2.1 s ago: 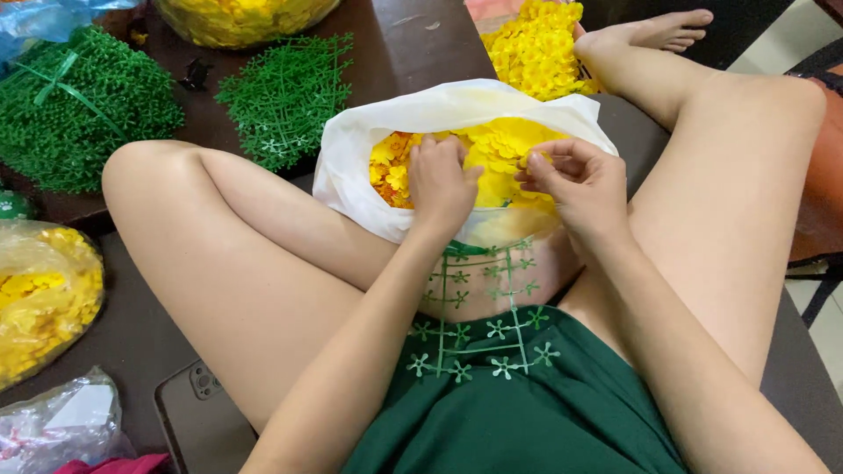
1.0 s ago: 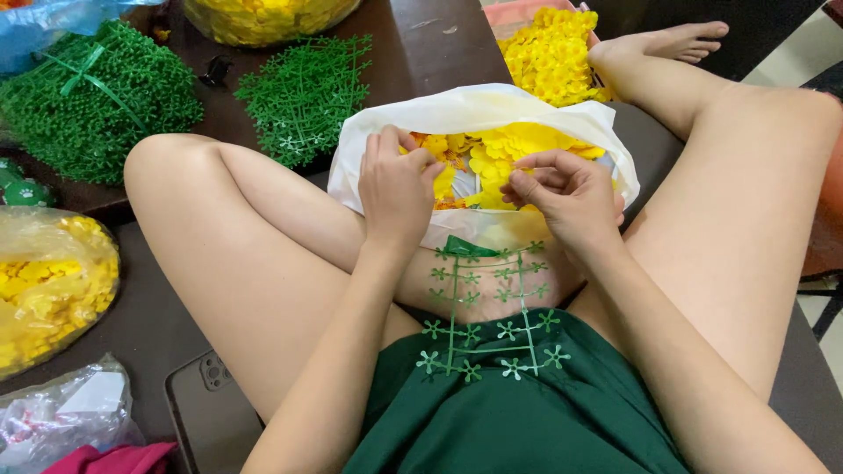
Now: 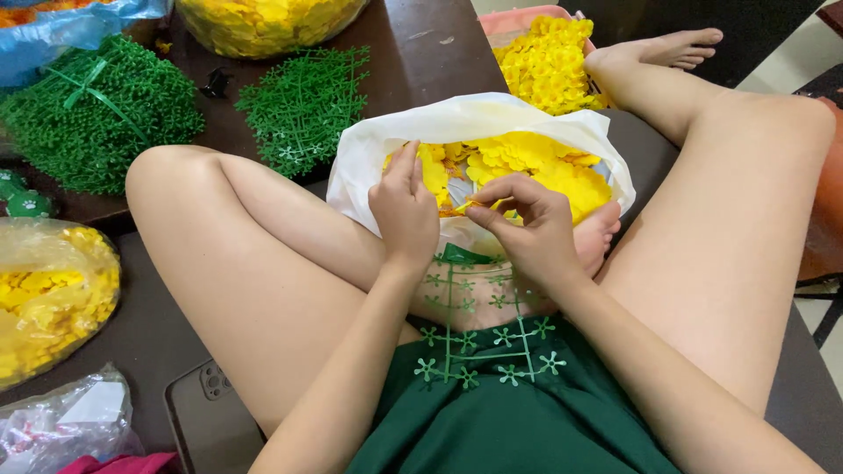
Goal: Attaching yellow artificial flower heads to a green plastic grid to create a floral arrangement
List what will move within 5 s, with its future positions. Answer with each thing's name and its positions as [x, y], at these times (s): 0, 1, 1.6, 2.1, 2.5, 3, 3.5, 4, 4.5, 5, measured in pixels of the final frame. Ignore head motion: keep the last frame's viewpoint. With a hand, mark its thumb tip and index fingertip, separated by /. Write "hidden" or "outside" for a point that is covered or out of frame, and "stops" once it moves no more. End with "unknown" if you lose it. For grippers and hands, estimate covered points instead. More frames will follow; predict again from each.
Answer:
yellow artificial flower head: [466, 205] [496, 183] [508, 189] [486, 199] [489, 196] [485, 196] [491, 190] [478, 207] [452, 244] [439, 254]
left hand: [414, 160]/[417, 138] [483, 183]/[494, 173] [427, 171]/[455, 176] [474, 182]/[467, 161] [474, 180]/[478, 172] [469, 185]/[477, 177] [467, 180]/[481, 170] [440, 264]/[417, 257] [441, 270]/[425, 253] [438, 234]/[435, 221]
right hand: [466, 210]/[475, 197] [489, 193]/[504, 185] [491, 197]/[500, 180] [485, 204]/[493, 187] [484, 198]/[498, 193] [484, 197]/[495, 197] [481, 200]/[493, 176] [462, 217]/[471, 201] [449, 255]/[451, 229] [441, 257]/[443, 251]

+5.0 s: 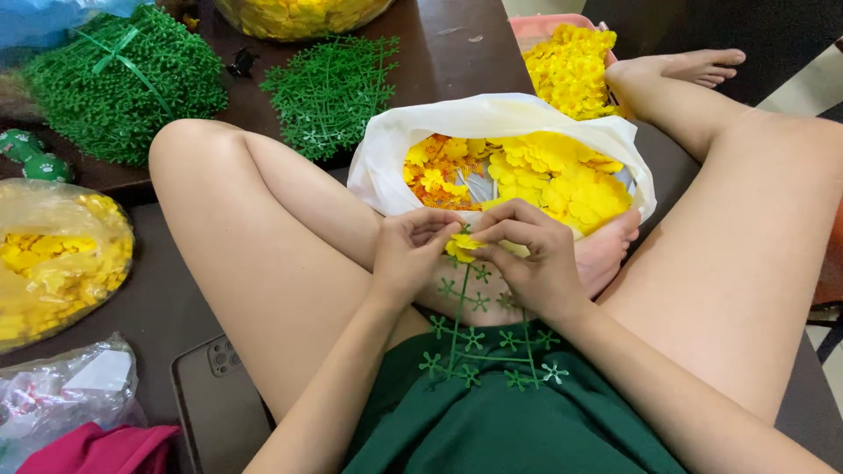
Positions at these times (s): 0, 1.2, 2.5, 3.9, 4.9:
yellow artificial flower head: hidden hidden [485, 211] [494, 197] [511, 188]
left hand: [462, 227]/[459, 214] [462, 245]/[467, 234] [442, 191]/[439, 175] [441, 150]/[437, 166] [512, 175]/[514, 182]
right hand: [469, 247]/[472, 242] [474, 250]/[483, 245] [493, 218]/[490, 204] [497, 194]/[500, 188] [514, 190]/[525, 183]

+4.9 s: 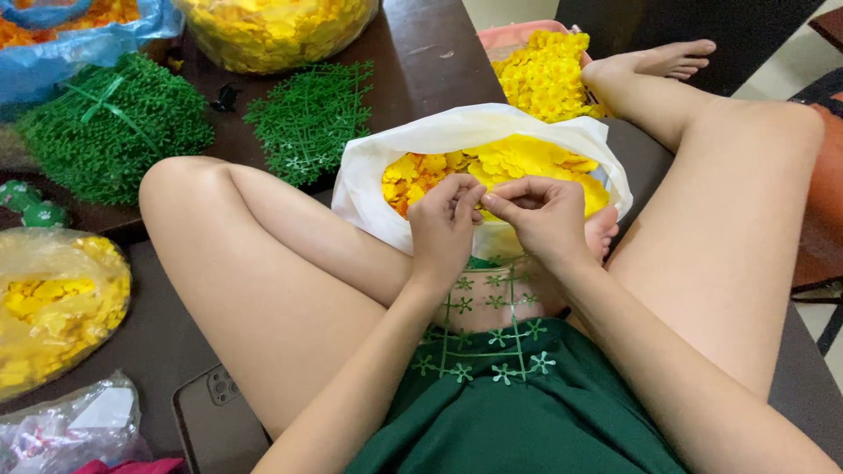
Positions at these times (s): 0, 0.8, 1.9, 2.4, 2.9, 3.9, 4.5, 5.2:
yellow artificial flower head: [481, 196] [529, 177] [501, 192] [503, 189] [508, 184] [526, 176] [515, 175] [482, 198]
left hand: [478, 184]/[481, 191] [483, 186]/[474, 179] [489, 183]/[495, 175] [491, 185]/[497, 174] [495, 185]/[501, 176] [479, 181]/[483, 159] [461, 207]/[470, 175] [466, 175]/[465, 169]
right hand: [485, 198]/[495, 190] [531, 173]/[539, 155] [505, 190]/[514, 180] [512, 186]/[516, 184] [517, 182]/[521, 178] [525, 174]/[535, 157] [515, 183]/[525, 165] [480, 203]/[489, 185]

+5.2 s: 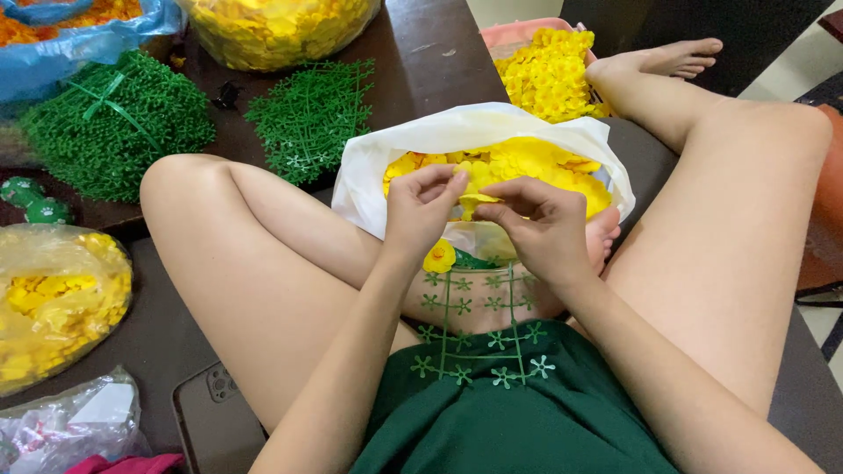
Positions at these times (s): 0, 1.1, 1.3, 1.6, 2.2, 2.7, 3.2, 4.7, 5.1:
yellow artificial flower head: [439, 255] [439, 255] [439, 255] [439, 255] [437, 252] [435, 249] [436, 253] [421, 255] [413, 260]
yellow artificial flower head: [479, 198] [490, 195] [489, 194] [497, 188] [507, 193] [464, 230] [455, 238] [442, 247] [439, 250]
left hand: [465, 174]/[464, 169] [476, 182]/[482, 176] [475, 176]/[481, 172] [481, 185]/[489, 180] [464, 267]/[470, 259] [453, 216]/[452, 211] [449, 217]/[453, 213] [430, 219]/[439, 211] [395, 173]/[392, 165]
right hand: [478, 203]/[486, 185] [488, 201]/[495, 190] [484, 195]/[497, 187] [489, 198]/[506, 191] [504, 188]/[514, 176] [456, 243]/[465, 217] [462, 235]/[462, 234] [447, 230]/[452, 213] [459, 181]/[457, 186]

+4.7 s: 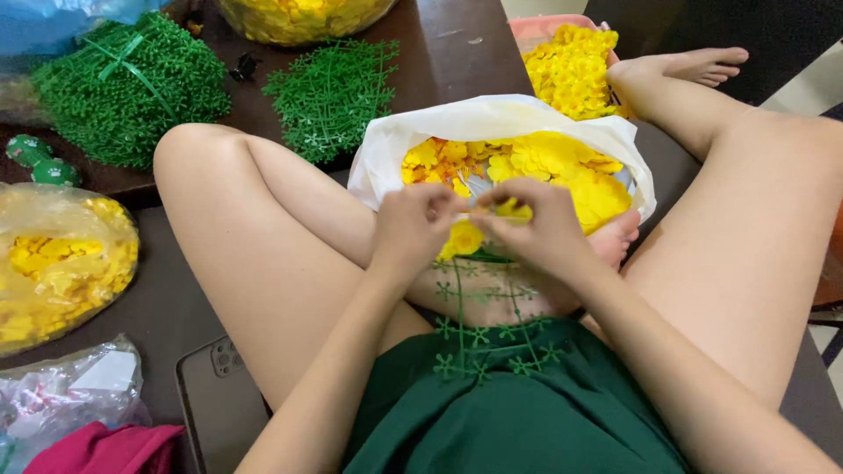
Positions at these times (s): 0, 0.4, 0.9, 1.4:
left hand: [454, 210]/[464, 202] [417, 160]/[415, 152] [468, 171]/[465, 163] [482, 177]/[484, 170]
right hand: [473, 221]/[480, 204] [482, 173]/[480, 178] [490, 178]/[492, 156] [489, 190]/[494, 179]

